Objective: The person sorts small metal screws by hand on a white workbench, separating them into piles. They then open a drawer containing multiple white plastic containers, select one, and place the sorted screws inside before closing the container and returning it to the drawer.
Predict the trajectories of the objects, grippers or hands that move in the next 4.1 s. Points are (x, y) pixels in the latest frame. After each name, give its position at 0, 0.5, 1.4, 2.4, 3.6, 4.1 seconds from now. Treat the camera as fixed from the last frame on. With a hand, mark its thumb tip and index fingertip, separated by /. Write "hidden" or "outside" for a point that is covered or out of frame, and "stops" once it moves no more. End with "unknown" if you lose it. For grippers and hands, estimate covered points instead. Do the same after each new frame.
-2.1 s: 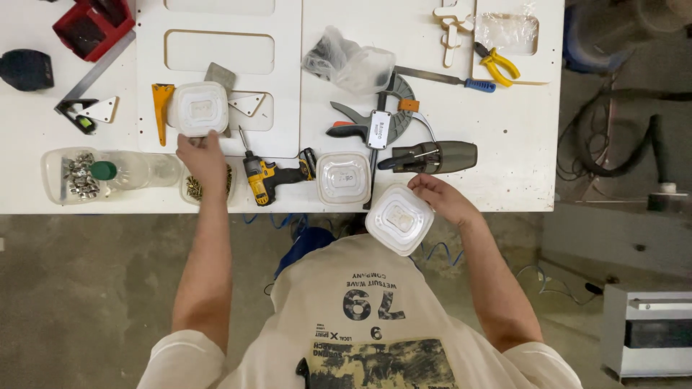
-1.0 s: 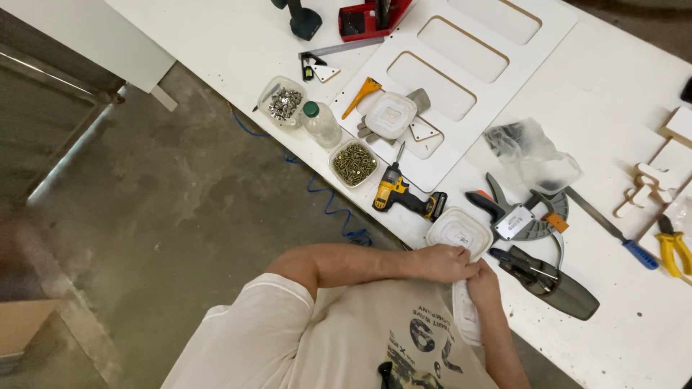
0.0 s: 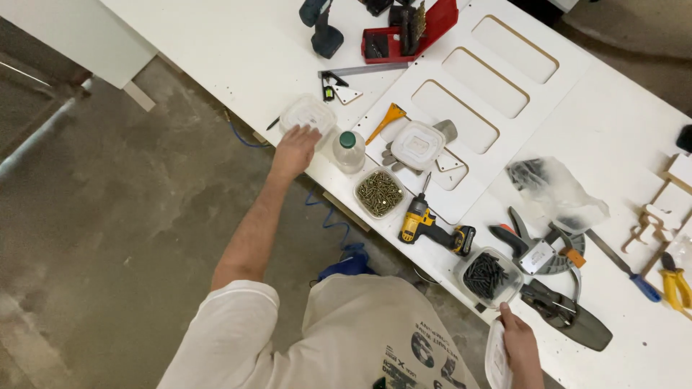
white plastic lid: (308, 118) (306, 121) (306, 121) (306, 121) (297, 123) (298, 127)
white plastic lid: (497, 357) (482, 306) (475, 271) (477, 275) stops
plastic tub of silver hardware: (308, 121) (308, 121) (308, 121) (308, 121) (295, 124) (296, 128)
left hand: (307, 144)/(319, 134) (380, 228)/(378, 226) (460, 273)/(448, 265) (507, 241)/(484, 245) (298, 98)/(296, 103) (303, 90)/(297, 107)
right hand: (504, 302)/(494, 325) (507, 262)/(507, 277) (506, 245)/(504, 261) (499, 279)/(497, 289) (311, 141)/(316, 145) (319, 92)/(325, 109)

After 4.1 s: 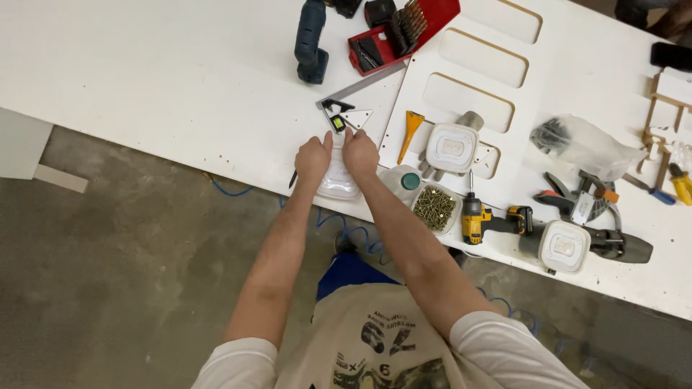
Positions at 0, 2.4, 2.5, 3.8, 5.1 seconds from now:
white plastic lid: (338, 174) (397, 352) (402, 348) (449, 361) (449, 317)
plastic tub of silver hardware: (338, 176) (396, 351) (401, 348) (449, 361) (449, 317)
wide white drawer: hidden (443, 261) (445, 261) (445, 289) (463, 303)
white lidded container: hidden hidden hidden (576, 303) (528, 305)
left hand: (329, 133)/(322, 151) (395, 369)/(391, 370) (400, 369)/(394, 370) (458, 382)/(447, 375) (472, 365)/(457, 353)
right hand: (346, 129)/(353, 142) (449, 286)/(447, 273) (445, 294)/(447, 273) (465, 368)/(463, 353) (524, 301)/(523, 296)

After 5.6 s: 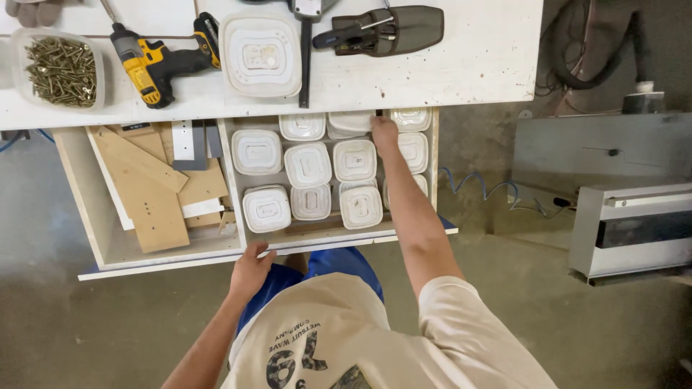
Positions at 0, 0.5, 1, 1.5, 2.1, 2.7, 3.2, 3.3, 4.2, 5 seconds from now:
white lidded container: (351, 122) (370, 128) (408, 153) stops
white lidded container: (411, 119) (411, 119) (411, 119) (411, 119) (411, 119) (400, 120) (383, 122) (361, 124) (352, 124) (352, 124)
left hand: (274, 252)/(265, 245) (273, 256)/(265, 248) (274, 256)/(265, 248) (273, 253)/(266, 246) (271, 255)/(265, 248) (278, 255)/(271, 248) (281, 255)/(274, 248) (282, 254)/(276, 247) (300, 242)/(292, 236) (292, 244)/(287, 241)
right hand: (372, 118)/(371, 122) (391, 134)/(391, 136) (331, 171)/(333, 167) (363, 109)/(368, 112) (358, 124)/(366, 114) (402, 120)/(405, 113) (368, 132)/(373, 125) (339, 141)/(346, 130) (389, 125)/(396, 122) (418, 122)/(427, 125)

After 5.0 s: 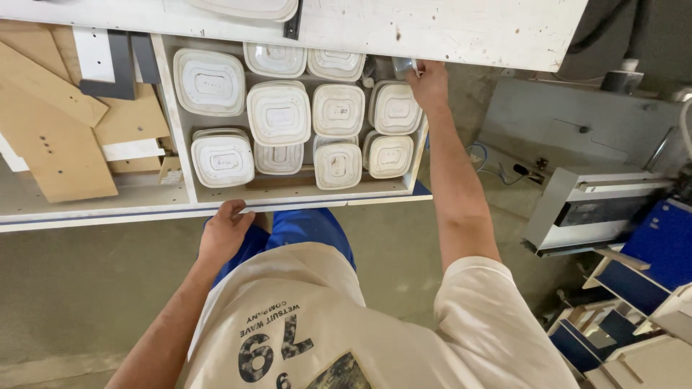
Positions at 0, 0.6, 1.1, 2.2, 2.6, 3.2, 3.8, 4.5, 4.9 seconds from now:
white lidded container: (337, 165) (337, 165) (337, 165) (417, 204) (309, 222) (206, 240) (198, 265) (209, 256) (223, 249)
left hand: (250, 214)/(244, 207) (253, 215)/(243, 206) (257, 216)/(248, 205) (241, 229)/(234, 215) (286, 239)/(265, 211) (215, 240)/(177, 220) (205, 269)/(168, 249) (218, 259)/(180, 240) (235, 250)/(192, 228)
right hand: (413, 71)/(424, 77) (388, 82)/(396, 78) (356, 124)/(359, 120) (426, 219)/(427, 216) (326, 223)/(329, 216) (319, 206)/(321, 202) (343, 123)/(348, 121) (402, 123)/(403, 129) (419, 116)/(422, 120)

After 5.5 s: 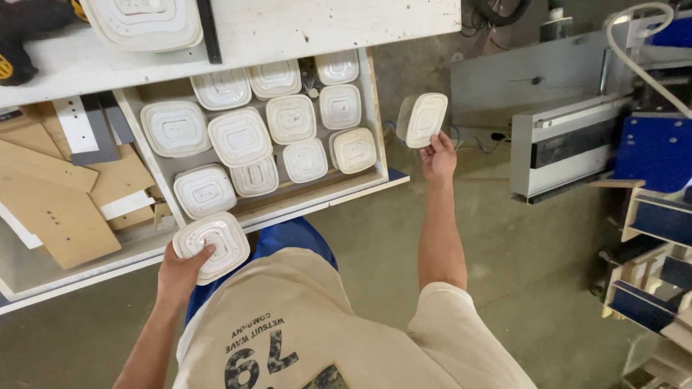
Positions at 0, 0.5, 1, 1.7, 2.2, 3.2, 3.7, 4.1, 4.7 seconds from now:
white plastic lid: (205, 192) (205, 192) (205, 192) (205, 192) (205, 192) (205, 192) (205, 192) (206, 194) (202, 208)
plastic tub of silver hardware: (205, 192) (205, 192) (205, 192) (205, 192) (205, 192) (205, 192) (205, 192) (206, 194) (202, 208)
white lidded container: (423, 120) (344, 104) (340, 66) (340, 66) (340, 66) hidden hidden hidden hidden
white lidded container: (211, 247) (207, 248) (210, 249) (217, 245) (221, 242) (232, 248) (228, 257) (217, 275) (215, 284)
cream lidded container: (354, 150) (354, 150) (354, 150) (355, 145) (383, 35) (347, 63) stops
cream lidded container: hidden hidden hidden hidden (352, 148) (359, 146) (353, 156) (343, 164) (343, 164)
left hand: (217, 247)/(184, 239) (215, 244)/(180, 237) (218, 243)/(183, 237) (229, 240)/(193, 232) (228, 240)/(198, 231) (218, 251)/(190, 246) (209, 268)/(180, 264) (194, 290)/(165, 290) (188, 300)/(162, 300)
right hand: (434, 134)/(437, 130) (364, 116)/(367, 111) (351, 99)/(354, 93) (374, 152)/(377, 159) (410, 36)/(408, 34) (381, 156)/(386, 159) (351, 158)/(352, 163) (233, 190)/(237, 180) (230, 200)/(233, 190)

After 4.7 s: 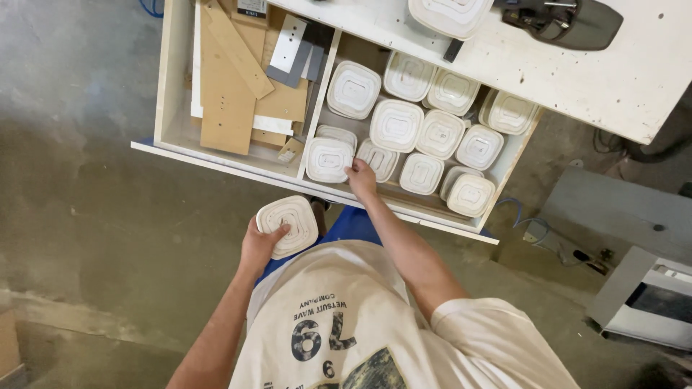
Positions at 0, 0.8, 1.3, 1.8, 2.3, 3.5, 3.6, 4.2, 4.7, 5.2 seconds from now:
white plastic lid: (329, 160) (427, 214) (447, 224) (395, 190) (427, 106) outside outside outside outside outside
white plastic lid: (449, 13) (449, 13) (449, 13) (449, 13) (449, 13) hidden hidden hidden outside (437, 91)
plastic tub of silver hardware: (329, 160) (427, 214) (447, 224) (395, 190) (427, 106) outside outside outside outside outside
plastic tub of black screws: (449, 13) (449, 13) (449, 13) (449, 13) (449, 13) hidden hidden hidden outside (436, 93)
white lidded container: (287, 226) (329, 186) (337, 155) (343, 100) stops
white lidded container: (396, 125) (396, 125) (396, 125) (396, 125) hidden (401, 103) (415, 117) (445, 114) (474, 89) (474, 89)
left hand: (291, 224)/(265, 212) (328, 177)/(311, 167) (324, 151)/(320, 139) (380, 165)/(377, 140) (397, 86)/(382, 63) outside outside outside outside outside
right hand: (343, 167)/(347, 160) (440, 227)/(447, 223) (452, 240)/(457, 236) (410, 181)/(413, 174) (429, 115)/(444, 104) (424, 103)/(428, 103) (436, 120)/(440, 120) (455, 118)/(472, 112) (459, 18)/(454, 41) (448, 119)/(450, 137)

